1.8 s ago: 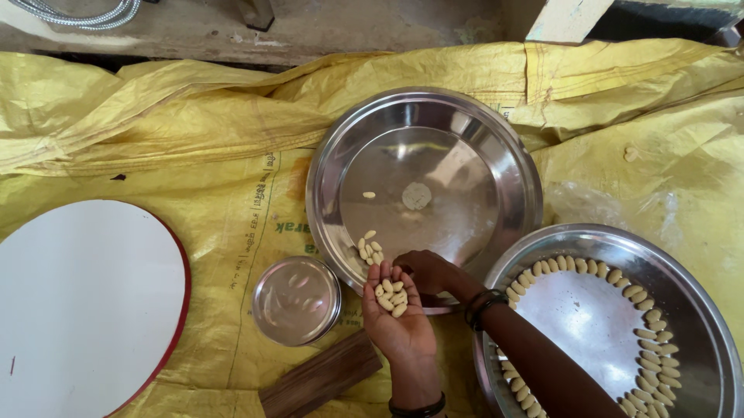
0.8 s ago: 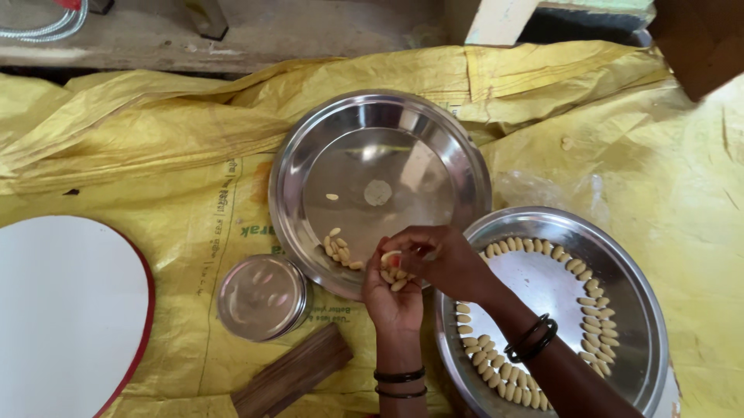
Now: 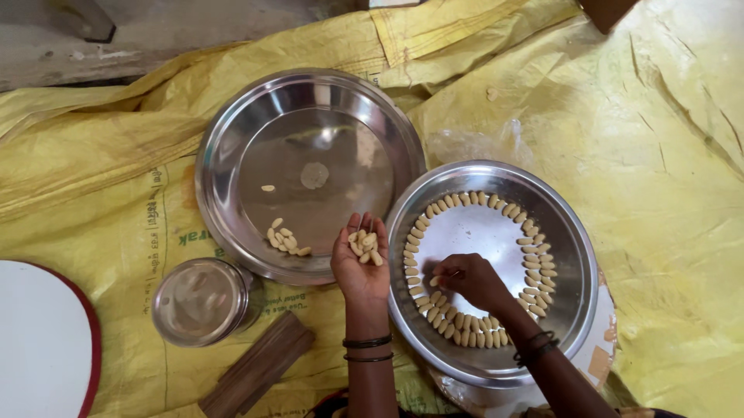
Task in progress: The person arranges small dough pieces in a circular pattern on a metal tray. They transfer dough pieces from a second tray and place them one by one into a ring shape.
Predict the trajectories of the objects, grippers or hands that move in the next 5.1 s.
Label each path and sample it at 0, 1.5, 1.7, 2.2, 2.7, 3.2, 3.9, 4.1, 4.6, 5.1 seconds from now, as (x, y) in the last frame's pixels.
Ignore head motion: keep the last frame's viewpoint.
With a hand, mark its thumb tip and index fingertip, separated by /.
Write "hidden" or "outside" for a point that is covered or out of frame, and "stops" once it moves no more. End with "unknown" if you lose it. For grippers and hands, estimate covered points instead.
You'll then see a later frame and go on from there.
handful of oval dough pieces: (365, 246) (396, 242) stops
oval dough piece: hidden (428, 242) (432, 272) (428, 277) (429, 280) hidden hidden hidden (433, 278) (430, 281)
left hand: (341, 231)/(355, 218) (374, 227)/(390, 215) stops
right hand: (440, 282)/(436, 275) (434, 251)/(428, 240) (436, 275)/(432, 265) (438, 280)/(429, 271) (436, 279)/(427, 273) (434, 276)/(437, 272) (437, 295)/(430, 286) (436, 292)/(430, 285) (439, 282)/(432, 267) (439, 268)/(433, 257)

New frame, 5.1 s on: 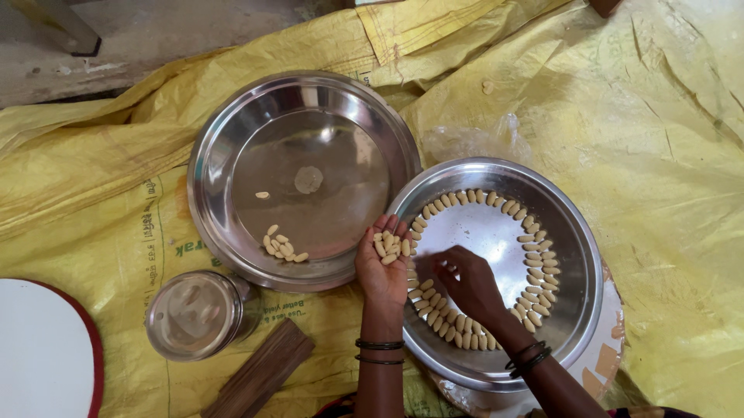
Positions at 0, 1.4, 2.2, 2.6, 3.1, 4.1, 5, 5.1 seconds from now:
oval dough piece: hidden hidden (428, 229) (421, 263) (417, 263) hidden hidden hidden
oval dough piece: hidden hidden hidden hidden hidden (410, 240) (422, 256) (420, 258)
left hand: (367, 230)/(383, 217) (375, 225)/(389, 215) (383, 227)/(397, 215) stops
right hand: (433, 270)/(426, 258) (428, 254)/(426, 242) (438, 237)/(434, 223) (428, 262)/(425, 257) (426, 266)/(420, 254) (410, 250)/(407, 231) (428, 257)/(427, 249) (427, 258)/(424, 251)

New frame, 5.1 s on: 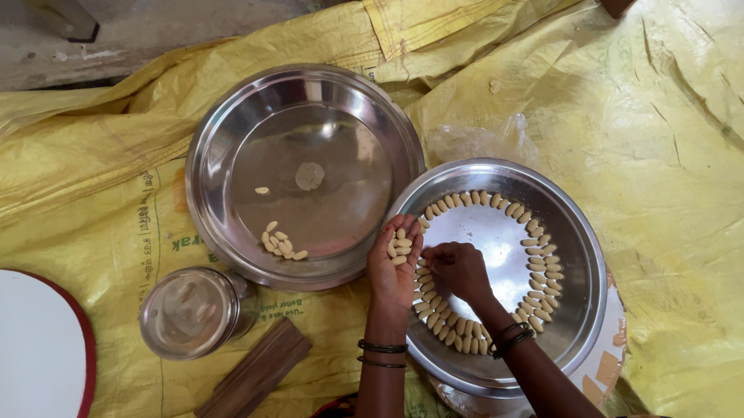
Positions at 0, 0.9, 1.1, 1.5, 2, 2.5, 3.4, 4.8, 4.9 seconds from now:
oval dough piece: hidden (438, 245) (426, 257) (424, 258) (424, 256) (425, 257) (427, 259) hidden hidden
oval dough piece: hidden hidden hidden hidden hidden (413, 242) (427, 248) hidden hidden
right hand: (430, 262)/(428, 254) (440, 248)/(434, 237) (431, 259)/(429, 249) (430, 259)/(430, 252) (431, 257)/(432, 250) (417, 249)/(411, 231) (436, 259)/(432, 244) (409, 261)/(412, 251) (410, 262)/(411, 252)

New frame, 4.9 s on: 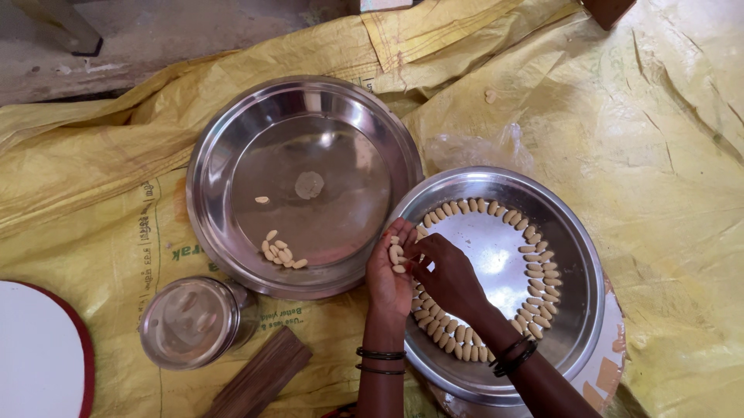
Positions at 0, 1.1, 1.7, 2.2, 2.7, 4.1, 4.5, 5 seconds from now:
oval dough piece: (403, 259) (428, 248) stops
oval dough piece: hidden hidden hidden (403, 241) (440, 234) hidden (431, 239) (431, 239)
oval dough piece: hidden hidden hidden hidden hidden (421, 249) (441, 229) (434, 231)
right hand: (408, 266)/(409, 255) (437, 255)/(432, 244) (437, 248)/(431, 237) (414, 248)/(400, 230) (448, 237)/(445, 230) (419, 256)/(417, 241) (448, 233)/(447, 225) (443, 236)/(441, 229)

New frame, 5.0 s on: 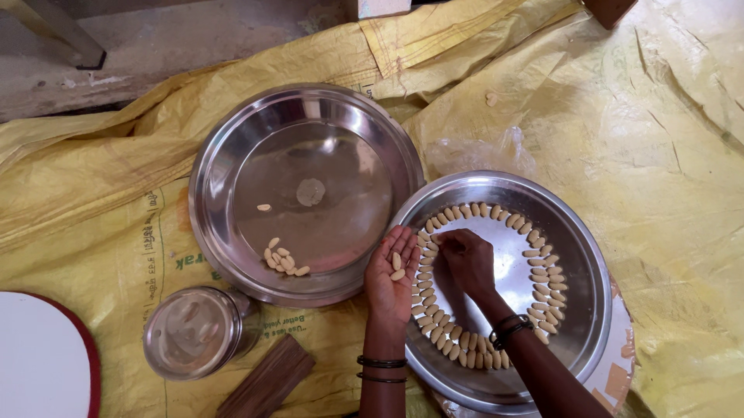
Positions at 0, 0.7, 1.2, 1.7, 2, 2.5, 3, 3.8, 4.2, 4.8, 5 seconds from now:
oval dough piece: hidden (419, 247) (442, 237) (442, 236) (442, 235) (443, 235) (443, 235) (443, 235) hidden hidden hidden
oval dough piece: hidden (404, 276) (398, 275) (401, 275) (407, 274) (433, 251) (458, 238) (452, 229) (450, 233) (456, 240) (456, 240)
left hand: (383, 242)/(399, 228) (388, 243)/(402, 231) (385, 243)/(401, 230) (387, 243)/(405, 230) (383, 241)/(407, 226) (393, 241)/(412, 226) (393, 240)/(409, 227) (392, 240)/(409, 228) (392, 242)/(409, 229) (392, 249)/(403, 234) (395, 264)/(398, 247)
right hand: (444, 243)/(441, 236) (430, 256)/(421, 242) (451, 242)/(449, 235) (446, 241)/(444, 231) (414, 285)/(406, 266) (437, 263)/(432, 245) (463, 238)/(461, 230) (463, 229)/(458, 225) (459, 233)/(456, 227) (477, 311)/(481, 286) (478, 297)/(481, 298)

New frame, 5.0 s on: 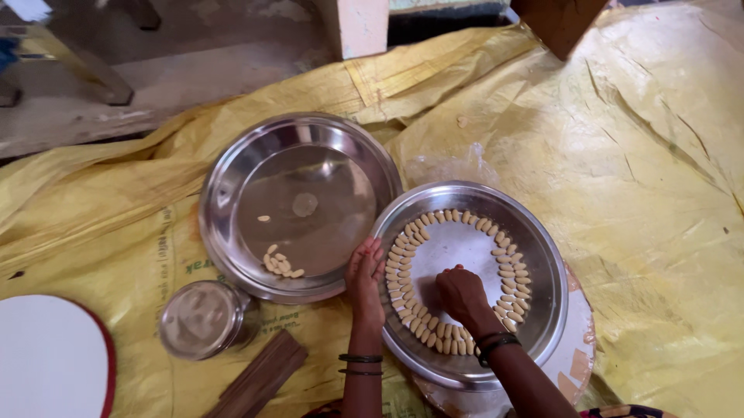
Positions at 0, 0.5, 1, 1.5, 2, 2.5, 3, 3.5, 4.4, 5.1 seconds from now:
small cluster of oval dough pieces: (279, 264) (279, 264) (274, 258) (321, 267) (345, 268) hidden hidden hidden (385, 281) (415, 267)
left hand: (367, 251)/(371, 240) (342, 271)/(321, 259) (309, 275)/(278, 257) (333, 276)/(319, 265) (356, 271)/(346, 269) (353, 269)/(344, 268) (358, 266)/(345, 267) (359, 266)/(343, 269) (368, 269)/(386, 263) (401, 249)/(416, 241)
right hand: (447, 285)/(451, 286) (437, 293)/(441, 287) (445, 287)/(441, 283) (441, 288)/(439, 284) (443, 287)/(439, 284) (446, 289)/(443, 285) (445, 289)/(443, 286) (443, 285)/(441, 284) (440, 285)/(443, 284) (436, 260)/(426, 237)

